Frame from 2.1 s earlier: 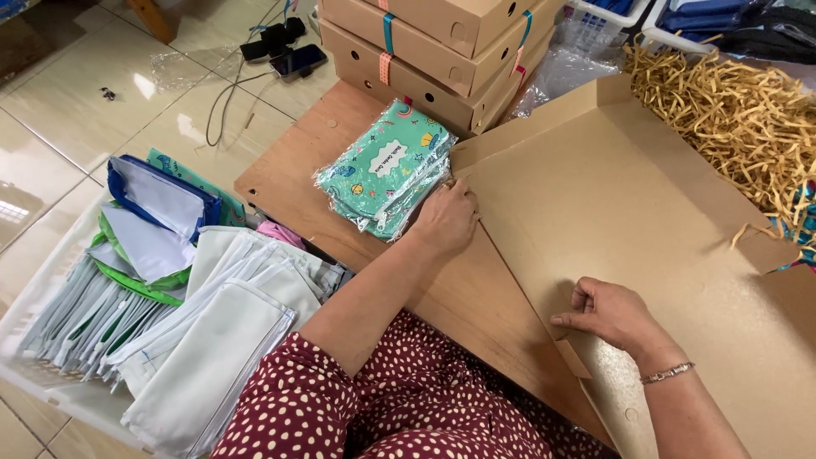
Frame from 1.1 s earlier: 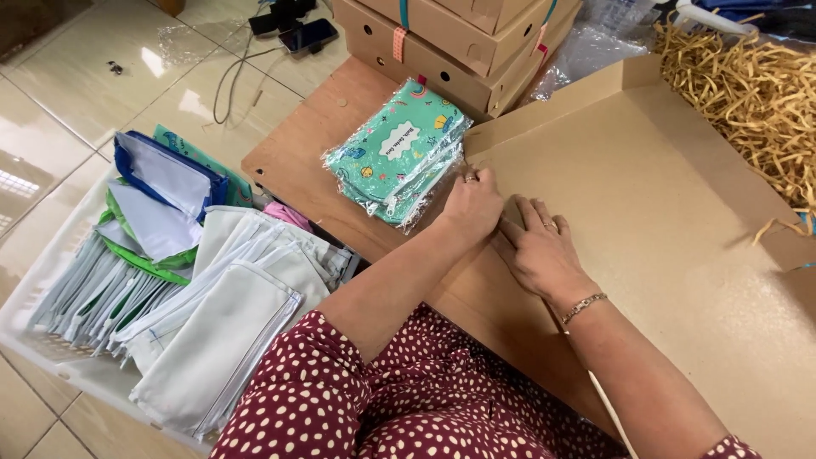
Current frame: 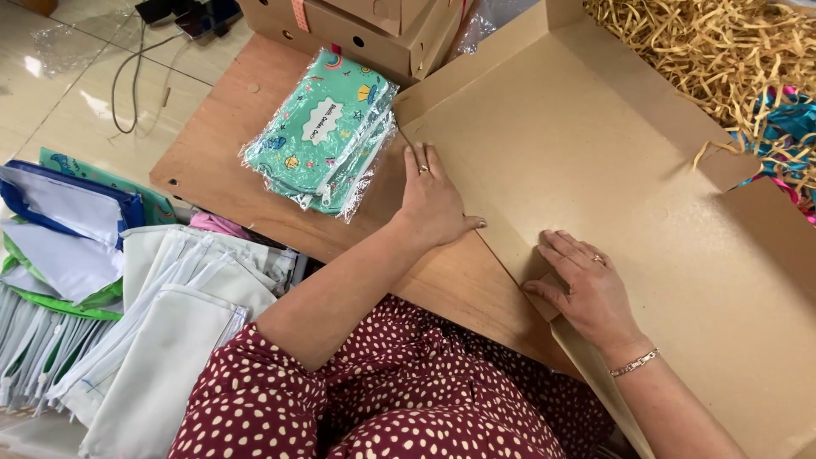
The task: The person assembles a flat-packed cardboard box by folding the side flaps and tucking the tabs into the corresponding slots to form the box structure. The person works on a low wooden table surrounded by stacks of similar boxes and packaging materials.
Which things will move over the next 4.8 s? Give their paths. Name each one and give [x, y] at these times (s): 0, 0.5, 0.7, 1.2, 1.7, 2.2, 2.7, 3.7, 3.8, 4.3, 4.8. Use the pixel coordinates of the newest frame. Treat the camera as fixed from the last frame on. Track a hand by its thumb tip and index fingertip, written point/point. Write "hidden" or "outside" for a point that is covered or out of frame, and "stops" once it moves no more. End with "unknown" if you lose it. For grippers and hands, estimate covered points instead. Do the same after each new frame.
brown cardboard folding box: [650, 249] [658, 245] [657, 241] [653, 237] [643, 262] [618, 291] [597, 297] [591, 304] [589, 306] [585, 308] [598, 308]
left hand: [484, 227]/[433, 166] [494, 183]/[474, 170] [476, 101]/[459, 79] [471, 63]/[468, 63] [444, 95]/[446, 96] [429, 137]/[436, 138] [513, 171]/[512, 145] [483, 148]/[470, 109] [485, 147]/[463, 100] [532, 204]/[542, 173] [523, 215]/[544, 167]
right hand: [526, 289]/[537, 247] [527, 287]/[525, 250] [530, 283]/[528, 246] [541, 283]/[535, 250] [596, 300]/[594, 285] [612, 179]/[638, 140] [581, 183]/[595, 174] [565, 208]/[578, 209] [563, 207]/[577, 208] [558, 219]/[572, 194] [608, 220]/[610, 212]

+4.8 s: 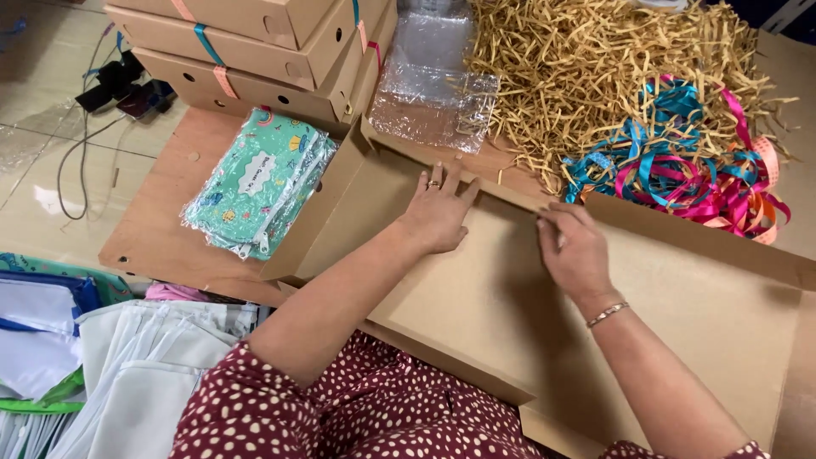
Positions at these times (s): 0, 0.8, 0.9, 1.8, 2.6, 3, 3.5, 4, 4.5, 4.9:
brown cardboard folding box: [548, 306] [553, 300] [557, 295] [587, 186] [536, 139] [521, 153] [511, 157] [511, 161] [502, 165] [503, 157]
left hand: [464, 231]/[475, 183] [489, 309]/[481, 277] [486, 310]/[476, 282] [496, 219]/[445, 188] [426, 83]/[424, 66] [420, 111]/[417, 100] [396, 111]/[400, 103] [409, 112]/[408, 91] [408, 129]/[401, 116] [406, 139]/[399, 121]
right hand: [539, 222]/[539, 214] [537, 197]/[545, 188] [547, 193]/[556, 188] [731, 63]/[736, 76] [656, 147]/[663, 131] [622, 164]/[633, 151] [613, 171]/[622, 156] [624, 167]/[640, 149] [607, 171]/[617, 162] [595, 173]/[606, 164]

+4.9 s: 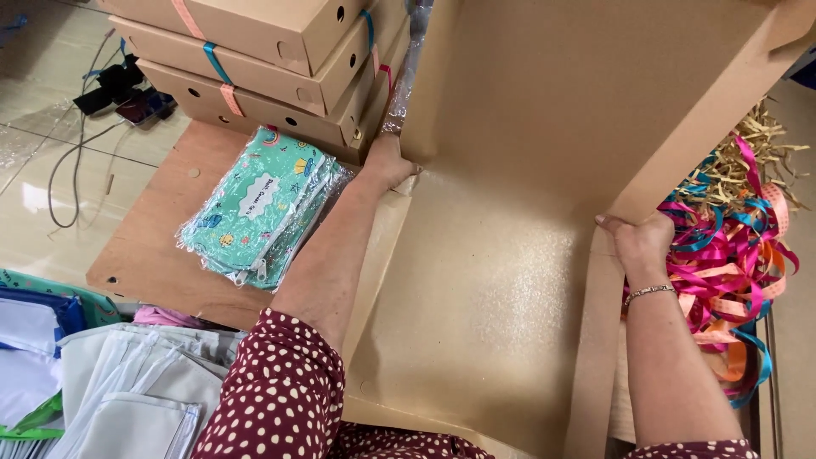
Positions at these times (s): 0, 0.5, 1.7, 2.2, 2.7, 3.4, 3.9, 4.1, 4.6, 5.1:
brown cardboard folding box: [513, 198] [510, 200] [522, 203] [514, 206] [514, 198] [528, 239] [512, 304] [498, 311] [490, 311] [506, 314]
left hand: [416, 172]/[410, 153] [401, 168]/[404, 153] [470, 223]/[468, 195] [468, 228]/[468, 199] [467, 229]/[465, 197] [473, 231]/[456, 215] [407, 168]/[413, 177] [351, 123]/[389, 160] [409, 190]/[398, 186] [400, 198]/[402, 178]
right hand: [604, 221]/[616, 213] [609, 224]/[620, 213] [613, 223]/[619, 216] [642, 171]/[648, 159] [689, 135]/[700, 120] [701, 260]/[729, 244] [669, 327]/[672, 323] [648, 353]/[647, 355] [629, 378]/[603, 362] [654, 231]/[671, 253]

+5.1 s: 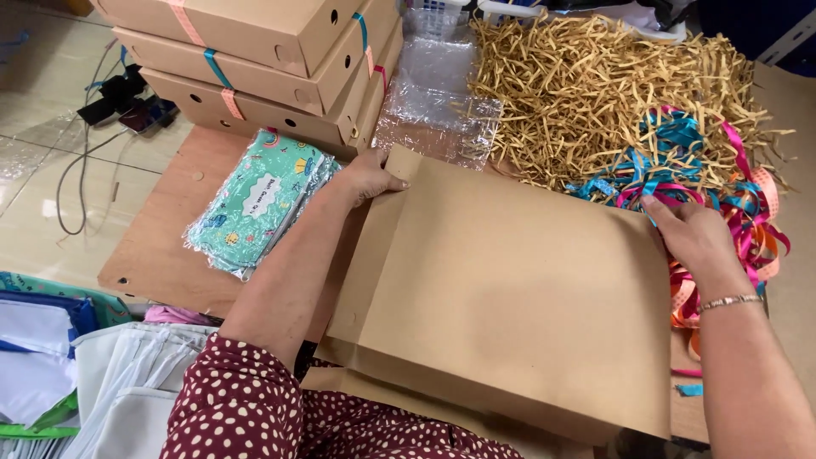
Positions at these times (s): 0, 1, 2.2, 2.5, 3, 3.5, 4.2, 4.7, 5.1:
brown cardboard folding box: [510, 293] [534, 287] [545, 297] [544, 299] [539, 300] [538, 295] [535, 307] stops
left hand: [400, 187]/[400, 168] [423, 158]/[382, 145] [428, 167]/[429, 151] [431, 169]/[423, 155] [423, 165]/[420, 149] [430, 163]/[431, 143] [524, 185]/[507, 178] [529, 174]/[518, 177] [541, 172]/[534, 174]
right hand: [648, 202]/[667, 223] [691, 229]/[702, 207] [696, 236]/[687, 205] [705, 209]/[698, 206] [699, 184]/[702, 169] [626, 231]/[638, 226] [610, 202]/[611, 211] [604, 198]/[618, 218] [574, 184]/[580, 194]

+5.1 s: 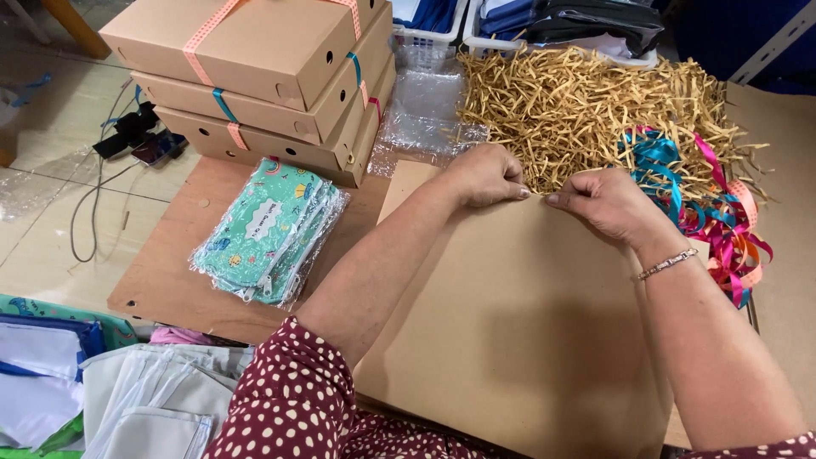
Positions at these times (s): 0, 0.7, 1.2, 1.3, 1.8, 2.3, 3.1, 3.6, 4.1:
brown cardboard folding box: [516, 325] [514, 323] [515, 326] [510, 323] [495, 322] [505, 326] [494, 318] [496, 321] [478, 311]
left hand: [522, 196]/[516, 198] [505, 204]/[502, 205] [498, 203]/[493, 208] [492, 200]/[487, 203] [598, 215]/[600, 213] [516, 210]/[491, 214] [401, 175]/[390, 183] [446, 173]/[447, 172] [413, 169]/[413, 166]
right hand: [553, 207]/[561, 216] [545, 222]/[553, 229] [618, 239]/[625, 255] [639, 242]/[644, 255] [631, 226]/[632, 238] [645, 250]/[642, 247] [644, 257]/[645, 258] [544, 197]/[556, 205] [531, 212]/[539, 213]

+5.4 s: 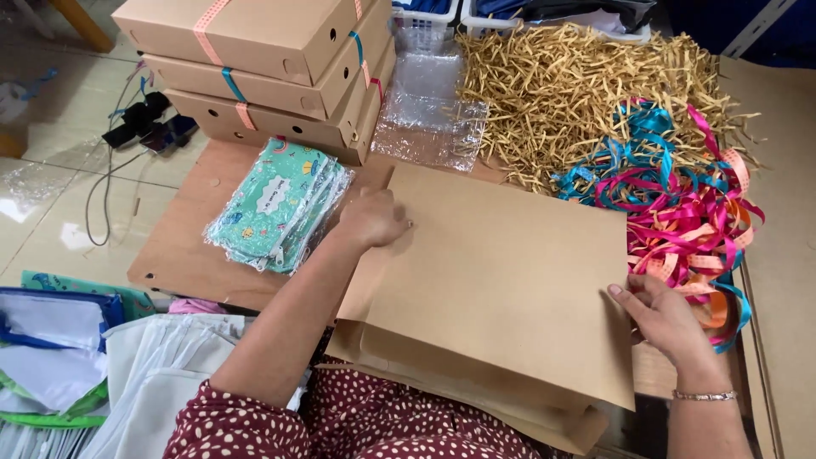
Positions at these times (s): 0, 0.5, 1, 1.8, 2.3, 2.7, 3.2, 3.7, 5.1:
brown cardboard folding box: [491, 287] [519, 293] [496, 199] [501, 217] [497, 216] [497, 214] [510, 194] [508, 204] [512, 141]
left hand: [409, 224]/[392, 219] [392, 224]/[395, 182] [363, 109]/[366, 97] [433, 208]/[435, 194] [457, 222]/[453, 202] [450, 221]/[452, 200] [442, 203]/[441, 195] [375, 159]/[376, 162] [421, 164]/[405, 143]
right hand: [615, 290]/[626, 285] [735, 261]/[683, 269] [665, 144]/[646, 119] [588, 252]/[606, 248] [617, 241]/[595, 233] [617, 279]/[594, 260] [641, 241]/[638, 225] [638, 279]/[624, 247] [603, 212]/[633, 177]

